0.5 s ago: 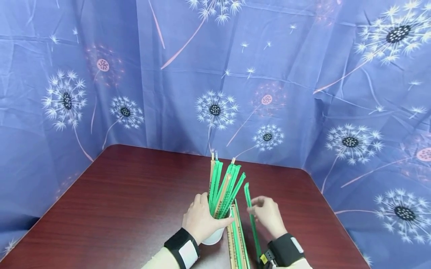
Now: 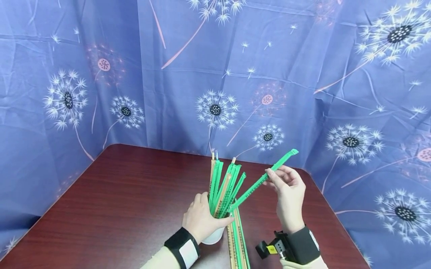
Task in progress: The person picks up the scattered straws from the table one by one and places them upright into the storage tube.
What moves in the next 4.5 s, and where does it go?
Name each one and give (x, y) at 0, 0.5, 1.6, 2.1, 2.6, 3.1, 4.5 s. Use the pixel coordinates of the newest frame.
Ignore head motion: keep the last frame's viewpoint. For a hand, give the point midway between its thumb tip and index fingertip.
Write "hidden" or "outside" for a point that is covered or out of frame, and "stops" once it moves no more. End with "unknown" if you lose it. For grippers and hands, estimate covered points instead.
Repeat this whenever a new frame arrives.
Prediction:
green wrapped straw: (263, 180) (242, 187) (239, 192) (239, 192) (239, 192) (239, 192) hidden
thin green straw in clear wrapper: (244, 239) (244, 239) (243, 233) (252, 220) (270, 186) (260, 187) (245, 195)
right hand: (272, 168) (245, 184) (244, 223) (255, 207) (279, 175) (266, 178) (244, 191)

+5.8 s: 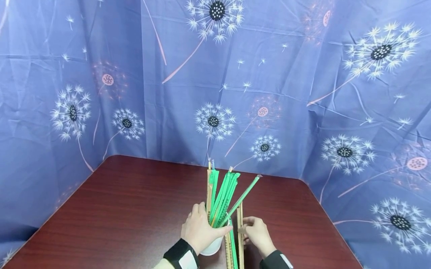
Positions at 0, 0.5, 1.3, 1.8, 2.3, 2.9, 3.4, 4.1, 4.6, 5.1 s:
tan paper-wrapped straw: (240, 235) (255, 211) (244, 199) (232, 203) (234, 201) (234, 201) (234, 201) (234, 201) hidden hidden
tan paper-wrapped straw: hidden hidden hidden (237, 250) (235, 244) (241, 229) (258, 192) (231, 199) stops
right hand: (244, 225) (259, 199) (248, 196) (232, 206) (235, 228) (243, 217) (263, 188) (229, 209) (234, 206) (233, 231)

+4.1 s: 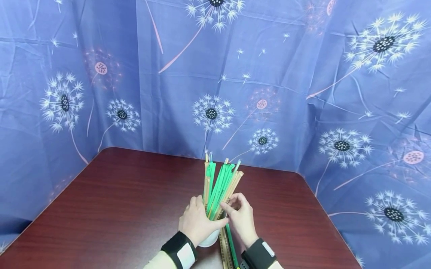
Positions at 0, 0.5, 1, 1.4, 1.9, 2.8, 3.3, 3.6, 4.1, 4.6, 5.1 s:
green wrapped straw: (232, 245) (232, 245) (232, 241) (233, 243) (241, 220) (239, 193) (228, 198) (233, 198) stops
tan paper-wrapped straw: hidden hidden hidden hidden hidden (224, 247) (224, 247) (224, 247) (225, 245) (230, 242) (251, 211)
right hand: (227, 202) (232, 199) (231, 224) (232, 228) (254, 193) (256, 178) (237, 190) (245, 186) (229, 223) (233, 225) (268, 185)

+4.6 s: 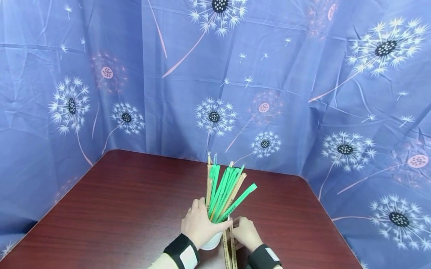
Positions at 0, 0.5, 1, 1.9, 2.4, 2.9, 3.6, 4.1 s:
tan paper-wrapped straw: (232, 245) (253, 213) (251, 195) (237, 202) stops
tan paper-wrapped straw: (226, 250) (226, 250) (226, 250) (226, 250) (229, 249) (234, 245) (258, 200) (250, 196)
right hand: (235, 228) (270, 187) (271, 180) (250, 193) (229, 229) (235, 227) (276, 178) (264, 181)

